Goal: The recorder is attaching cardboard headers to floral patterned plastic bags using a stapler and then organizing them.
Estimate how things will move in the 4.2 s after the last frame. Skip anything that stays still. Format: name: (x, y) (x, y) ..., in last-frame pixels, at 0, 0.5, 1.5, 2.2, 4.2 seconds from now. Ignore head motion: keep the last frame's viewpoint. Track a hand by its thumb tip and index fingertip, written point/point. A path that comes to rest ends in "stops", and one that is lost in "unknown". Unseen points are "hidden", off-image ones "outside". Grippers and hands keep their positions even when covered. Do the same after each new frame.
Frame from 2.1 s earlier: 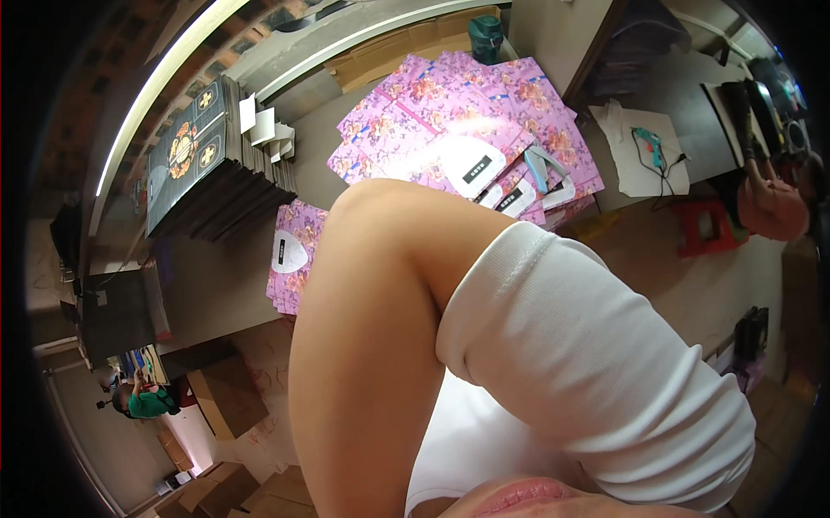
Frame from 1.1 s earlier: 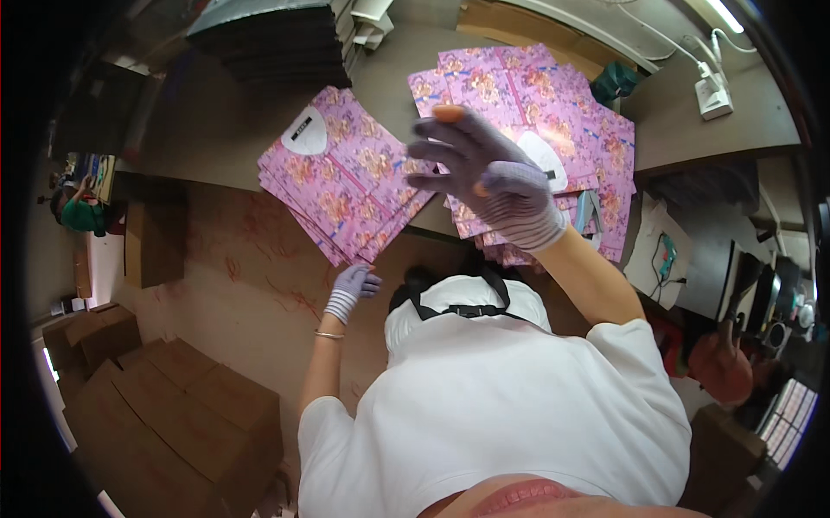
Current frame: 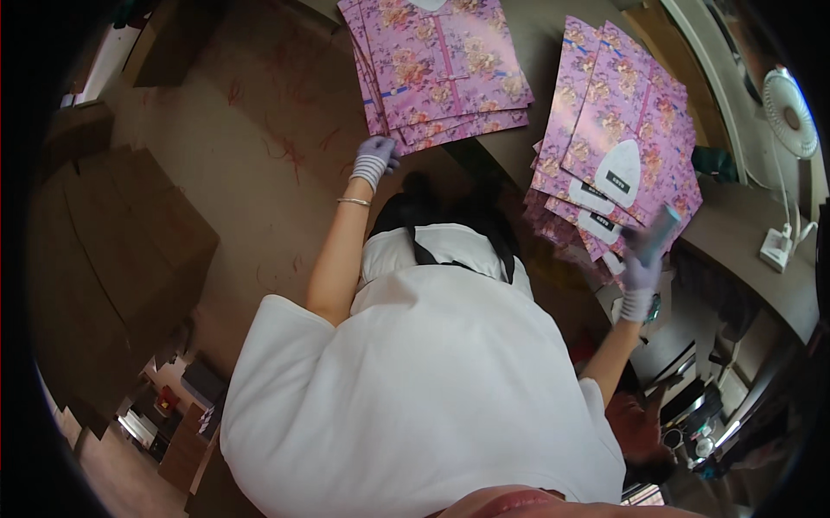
light blue stapler: (659, 234) (453, 164) (452, 176) (477, 178) (512, 212)
pink floral bag: (441, 54) (415, 64) (378, 88) (394, 111) (618, 119)
left hand: (394, 136)/(395, 144) (400, 126)/(399, 129) (400, 157)/(407, 140) (368, 155)/(368, 146) (539, 155)/(546, 145)
right hand: (621, 250)/(632, 229) (441, 195)/(445, 182) (447, 196)/(453, 194) (466, 189)/(462, 187) (497, 225)/(498, 230)

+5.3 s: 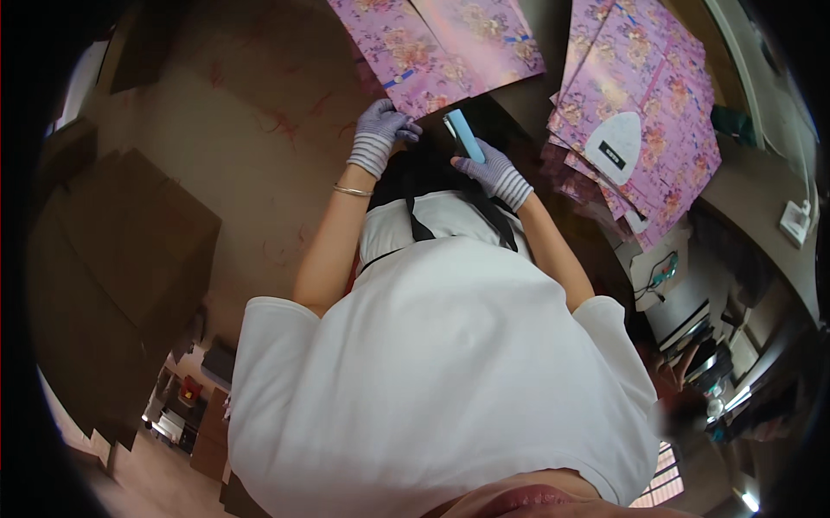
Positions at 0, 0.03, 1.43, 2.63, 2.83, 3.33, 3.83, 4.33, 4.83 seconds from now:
light blue stapler: (463, 136) (460, 134) (538, 165) (452, 148) (512, 124) (535, 165) (527, 180) (473, 142) (445, 117)
pink floral bag: (441, 36) (438, 36) (410, 58) (407, 61) (396, 72) (439, 28) (637, 93) stops
pink floral bag: hidden hidden (519, 46) (519, 46) (519, 46) (519, 46) (519, 46) (446, 28) (440, 30)
left hand: (404, 112)/(401, 106) (405, 114)/(403, 108) (305, 110)/(318, 103) (406, 129)/(404, 123) (378, 140)/(378, 131) (363, 114)/(366, 89) (550, 115)/(550, 118) (410, 108)/(413, 114) (407, 118)/(411, 121)
right hand: (453, 163)/(462, 156) (450, 161)/(459, 154) (521, 174)/(519, 168) (450, 167)/(460, 162) (493, 137)/(498, 145) (523, 179)/(517, 179) (516, 196)/(515, 192) (471, 163)/(474, 152) (444, 135)/(446, 128)

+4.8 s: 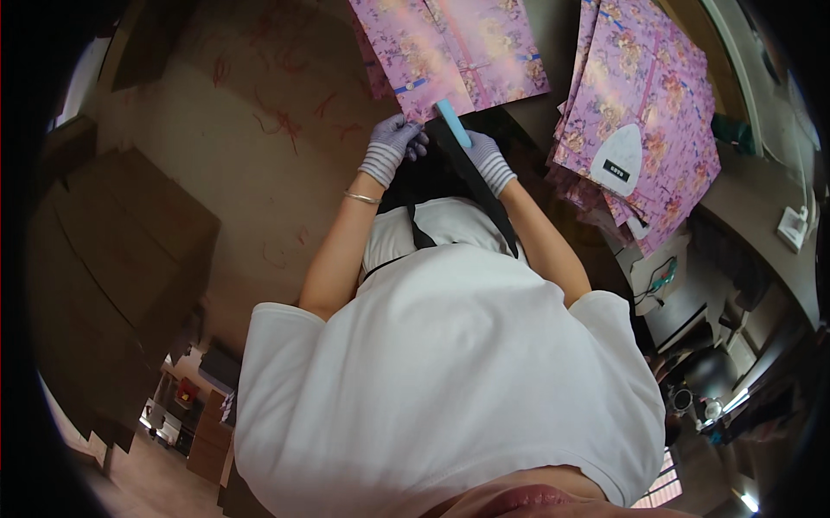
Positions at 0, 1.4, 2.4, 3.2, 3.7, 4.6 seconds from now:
light blue stapler: (453, 124) (497, 133) (456, 132) (518, 146) (543, 188) (518, 182)
pink floral bag: (454, 39) (475, 53) (483, 51) (454, 58) (541, 46) (660, 128)
pink floral bag: hidden (383, 52) (383, 52) hidden hidden (443, 27)
left hand: (416, 125)/(419, 128) (421, 138)/(424, 138) (435, 125)/(441, 126) (379, 137)/(389, 136) (428, 87)/(436, 78) (400, 103)/(403, 109)
right hand: (451, 142)/(453, 136) (478, 148)/(479, 143) (445, 146)/(453, 156) (502, 154)/(508, 169) (527, 196)/(528, 188) (514, 202)/(517, 183)

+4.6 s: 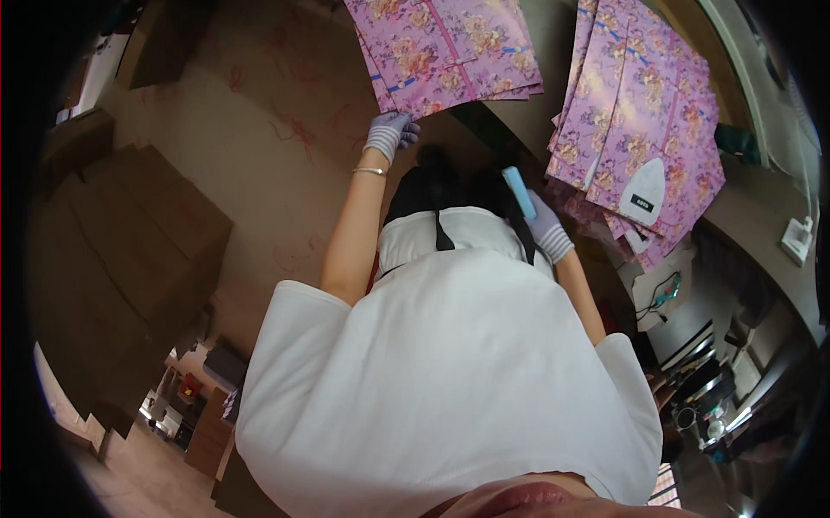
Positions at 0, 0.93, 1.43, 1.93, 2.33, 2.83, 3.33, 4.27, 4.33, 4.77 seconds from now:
light blue stapler: (519, 193) (475, 129) (474, 153) (534, 160) (510, 146) (486, 142) (462, 161) (539, 201) (543, 209) (548, 217)
pink floral bag: (447, 39) (436, 33) (406, 56) (415, 88) (399, 98) (442, 83) (445, 83) (494, 45) (543, 52) (658, 117)
left hand: (405, 113)/(407, 120) (406, 131)/(411, 138) (407, 118)/(417, 113) (316, 100)/(322, 96) (283, 64)/(308, 58) (441, 141)/(439, 134) (433, 141)/(433, 134) (380, 128)/(393, 108) (403, 110)/(419, 91) (555, 122)/(551, 118)
right hand: (515, 212)/(518, 193) (468, 150)/(466, 149) (465, 178)/(472, 172) (516, 170)/(515, 165) (497, 152)/(493, 151) (470, 154)/(470, 158) (449, 179)/(461, 182) (523, 215)/(524, 205) (527, 225)/(532, 216) (532, 227)/(532, 226)

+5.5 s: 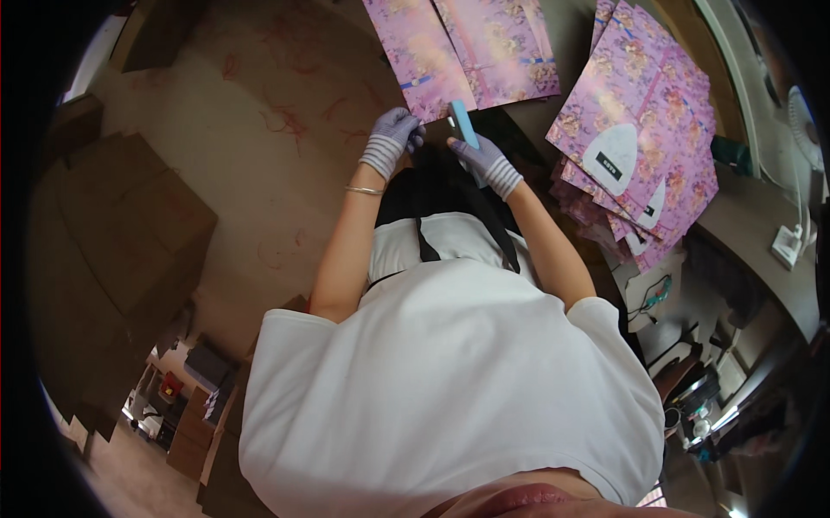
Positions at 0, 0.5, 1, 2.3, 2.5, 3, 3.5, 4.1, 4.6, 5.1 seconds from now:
light blue stapler: (462, 124) (511, 122) (505, 177) (461, 145) (457, 138) (519, 127) (516, 125) (614, 159) (706, 215) (671, 268)
pink floral bag: (464, 39) (450, 50) (395, 46) (459, 50) (463, 49) (425, 54) (428, 48) (466, 16) stops
left hand: (417, 118)/(417, 122) (382, 120)/(385, 120) (346, 93)/(358, 92) (428, 124)/(430, 124) (428, 125)/(430, 126) (384, 137)/(388, 131) (380, 134)/(386, 124) (544, 121)/(538, 85) (704, 194)/(708, 144) (655, 249)/(661, 241)
right hand: (449, 144)/(454, 149) (492, 130)/(493, 145) (497, 198)/(503, 187) (449, 161)/(455, 165) (442, 154)/(452, 162) (505, 137)/(511, 149) (500, 135)/(503, 146) (602, 169)/(598, 161) (703, 247)/(691, 223) (699, 270)/(710, 263)

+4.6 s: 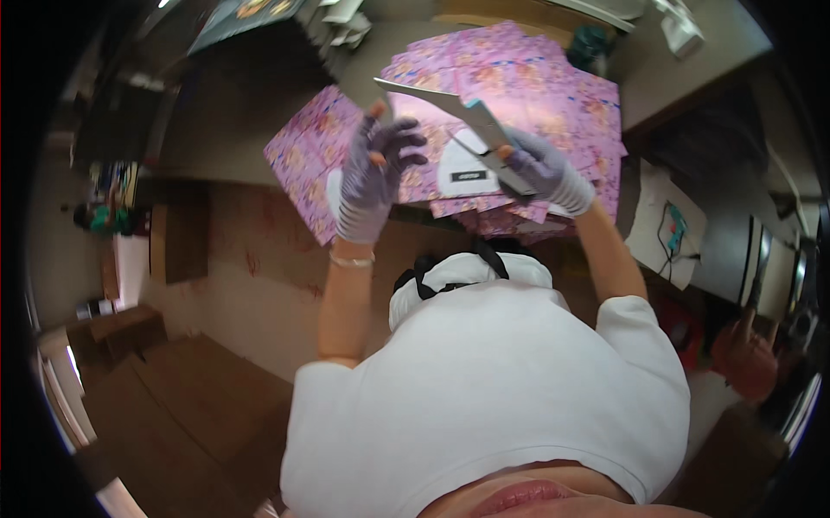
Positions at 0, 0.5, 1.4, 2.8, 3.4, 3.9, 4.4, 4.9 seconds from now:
light blue stapler: (482, 129) (564, 195) (513, 166) (354, 228) (341, 230) (342, 222) (389, 242) (363, 242)
left hand: (378, 147)/(390, 107) (539, 196)/(541, 184) (454, 170)/(454, 161) (340, 238)/(341, 225) (318, 239)/(324, 219) (295, 238)/(304, 218) (404, 263)/(406, 223) (371, 279)/(382, 257)
right hand: (507, 151)/(492, 148) (583, 165)/(589, 146) (629, 160)/(628, 155) (341, 227)/(333, 217) (328, 243)/(313, 219) (417, 206)/(391, 178) (386, 219)/(376, 208) (352, 214)/(358, 216)

